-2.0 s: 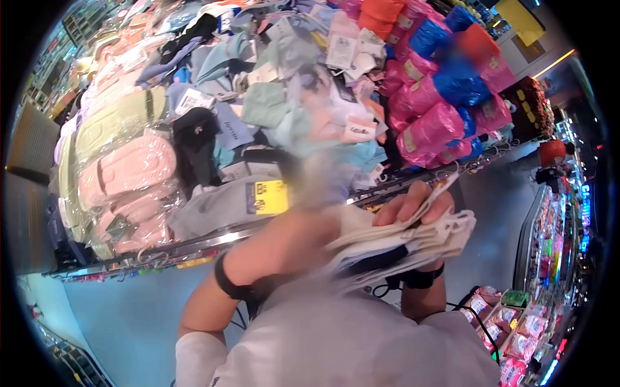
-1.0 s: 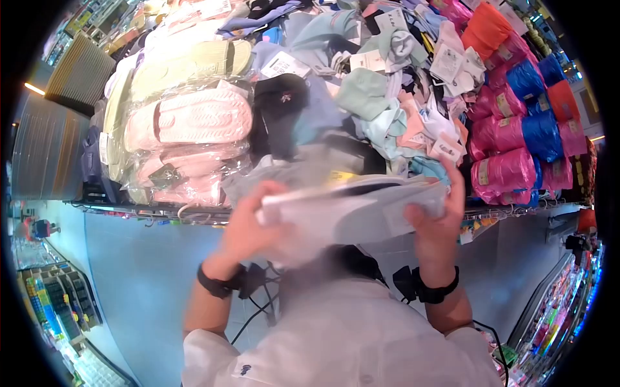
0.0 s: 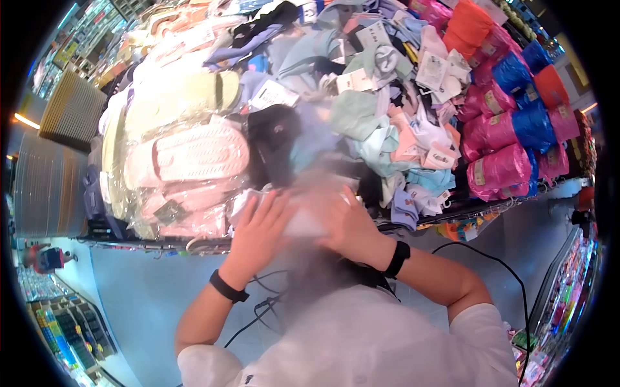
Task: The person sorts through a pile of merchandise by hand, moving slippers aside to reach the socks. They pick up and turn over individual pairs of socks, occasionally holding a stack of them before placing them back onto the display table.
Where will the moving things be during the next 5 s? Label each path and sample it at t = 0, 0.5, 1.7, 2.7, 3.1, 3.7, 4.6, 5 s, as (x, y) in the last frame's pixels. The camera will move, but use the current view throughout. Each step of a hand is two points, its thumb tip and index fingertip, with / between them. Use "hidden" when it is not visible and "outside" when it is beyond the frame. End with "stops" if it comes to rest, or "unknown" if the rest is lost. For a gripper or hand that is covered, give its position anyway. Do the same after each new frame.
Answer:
bundle of lavender and pastel socks: (405, 208) (405, 208) (420, 208) (456, 212) (477, 233) (479, 235) (481, 223) (485, 233)
left hand: (290, 240)/(295, 206) (284, 242)/(283, 206) (402, 216)/(410, 201) (396, 245)/(393, 223) (460, 246)/(458, 232) (417, 219)/(424, 209) (469, 212)/(468, 190) (483, 215)/(478, 204)
right hand: (319, 246)/(309, 204) (326, 244)/(319, 200) (431, 217)/(432, 198) (497, 199)/(494, 187) (484, 239)/(483, 227) (481, 244)/(478, 237) (497, 219)/(485, 208) (494, 220)/(484, 207)

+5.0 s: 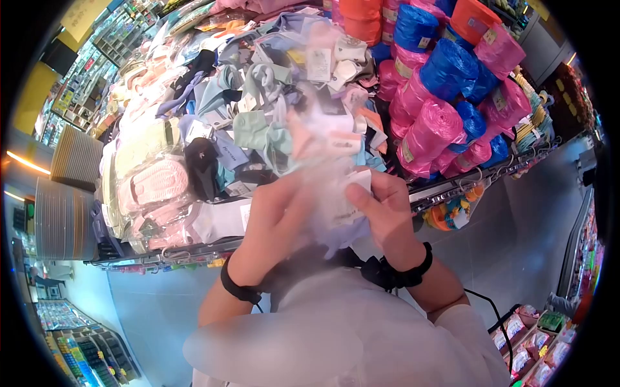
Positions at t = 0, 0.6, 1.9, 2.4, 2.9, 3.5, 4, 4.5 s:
bundle of lavender and pastel socks: (339, 208) (340, 161) (368, 258) (361, 255) (380, 225) (377, 248) (377, 237) (390, 225)
left hand: (309, 187)/(323, 178) (335, 198)/(336, 166) (329, 251)/(338, 233) (315, 270)/(322, 250) (316, 205)/(318, 186) (366, 266)/(385, 234) (319, 221)/(326, 211) (356, 202)/(363, 191)
right hand: (348, 191)/(338, 179) (349, 173)/(349, 143) (443, 305)/(431, 289) (426, 259)/(405, 251) (395, 235)/(381, 217) (389, 263)/(369, 250) (383, 251)/(366, 233) (392, 239)/(383, 221)

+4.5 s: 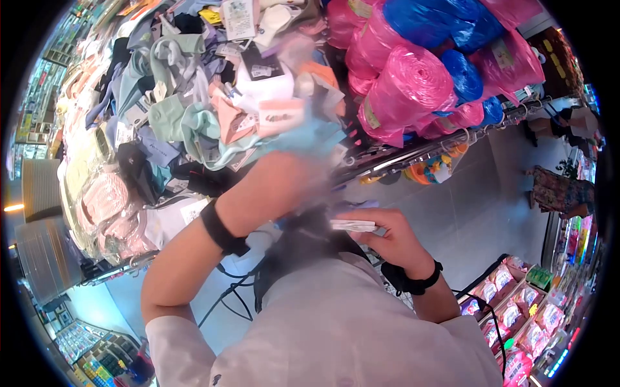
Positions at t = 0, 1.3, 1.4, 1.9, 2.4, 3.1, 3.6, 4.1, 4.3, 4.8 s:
bundle of lavender and pastel socks: (351, 221) (260, 274) (248, 275) (205, 257) (193, 261) (183, 230) (248, 219) (319, 217) (401, 125) (334, 249)
left hand: (305, 190)/(313, 176) (193, 260)/(175, 247) (123, 237)/(106, 228) (169, 248)/(159, 230) (121, 211)/(131, 195) (185, 250)/(177, 166) (250, 241)/(229, 187) (228, 237)/(226, 223) (177, 213)/(178, 209) (240, 198)/(241, 186)
right hand: (354, 237)/(340, 217) (294, 262)/(240, 262) (278, 264)/(227, 260) (225, 263)/(196, 244) (217, 262)/(176, 212) (186, 260)/(174, 204) (244, 239)/(228, 165) (393, 194)/(383, 118) (443, 140)/(463, 107) (352, 267)/(338, 240)

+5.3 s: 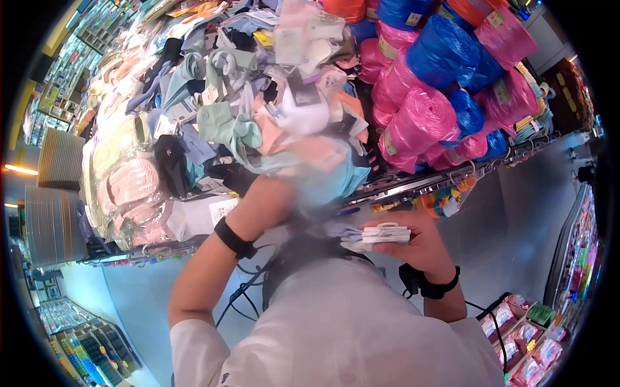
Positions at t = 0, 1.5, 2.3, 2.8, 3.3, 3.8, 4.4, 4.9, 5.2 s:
bundle of lavender and pastel socks: (370, 235) (369, 229) (353, 164) (312, 196) (346, 148) (373, 151) (387, 156) (395, 126) (412, 115)
mint green sock pair: (325, 182) (284, 176) (287, 132) (283, 163) (305, 139) (357, 156) (395, 164) (408, 141) (408, 122)
left hand: (293, 205)/(298, 195) (338, 198)/(335, 171) (265, 117)/(284, 102) (266, 171)/(281, 144) (316, 200)/(298, 131) (344, 217)/(306, 136) (340, 206)/(324, 195) (340, 229)/(329, 217) (303, 192)/(304, 195)
right hand: (377, 249)/(370, 226) (371, 239)/(361, 218) (357, 172)/(356, 93) (313, 204)/(323, 127) (342, 149)/(357, 98) (364, 129)/(374, 88) (428, 92)/(417, 44) (473, 55)/(456, 22) (458, 64)/(452, 33)

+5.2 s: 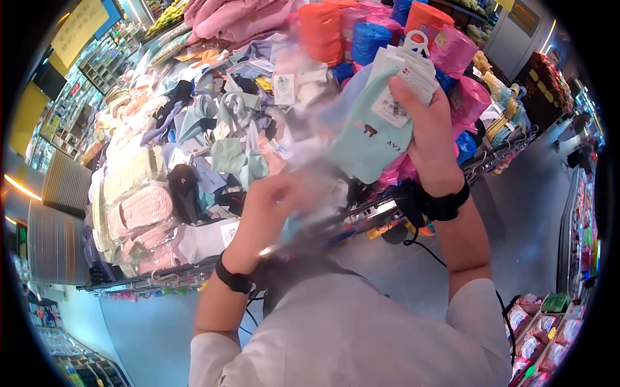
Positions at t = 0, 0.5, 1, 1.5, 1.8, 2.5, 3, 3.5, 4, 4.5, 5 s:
bundle of lavender and pastel socks: (373, 121) (367, 142) (358, 177) (368, 215) (401, 178) (355, 195) (346, 185) (327, 173) (327, 183) (358, 130) (323, 175)
mint green sock pair: (376, 131) (371, 151) (363, 183) (386, 187) (401, 190) (355, 205) (347, 194) (325, 186) (328, 202) (359, 143) hidden
left hand: (307, 190)/(307, 196) (353, 225)/(352, 218) (353, 240)/(349, 239) (364, 238)/(360, 197) (348, 232)/(345, 204) (322, 166)/(319, 141) (297, 139)/(295, 128) (287, 158)/(269, 134) (300, 176)/(284, 146) (263, 204)/(262, 191) (326, 213)/(299, 161)
right hand: (393, 81)/(393, 62) (381, 110)/(382, 88) (368, 158)/(367, 137) (362, 229)/(356, 203) (443, 156)/(449, 133) (363, 197)/(363, 179) (355, 191)/(352, 169) (328, 178)/(322, 152) (330, 179)/(319, 153) (379, 114)/(382, 96) (312, 197)/(310, 154)

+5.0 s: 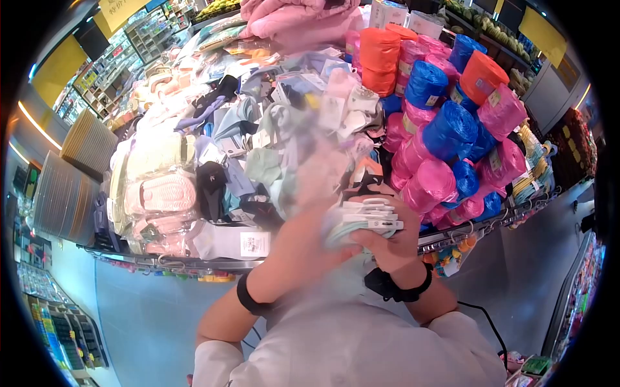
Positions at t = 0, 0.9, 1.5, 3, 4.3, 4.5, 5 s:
bundle of lavender and pastel socks: (360, 221) (395, 214) (384, 263) (377, 233) (387, 231) (317, 261) (314, 286)
turquoise sock pair: (307, 238) (307, 238) (318, 218) (367, 206) (381, 208) (326, 246) (313, 266)
left hand: (354, 254)/(339, 198) (331, 253)/(326, 210) (322, 248)/(329, 225) (335, 229)/(337, 205) (277, 265)/(282, 245) (268, 269)/(275, 254) (265, 244)/(274, 231)
right hand: (347, 243)/(354, 199) (390, 241)/(404, 213) (381, 275)/(377, 251) (387, 240)/(385, 211) (393, 245)/(420, 225) (311, 291)/(316, 267) (310, 306)/(320, 279)

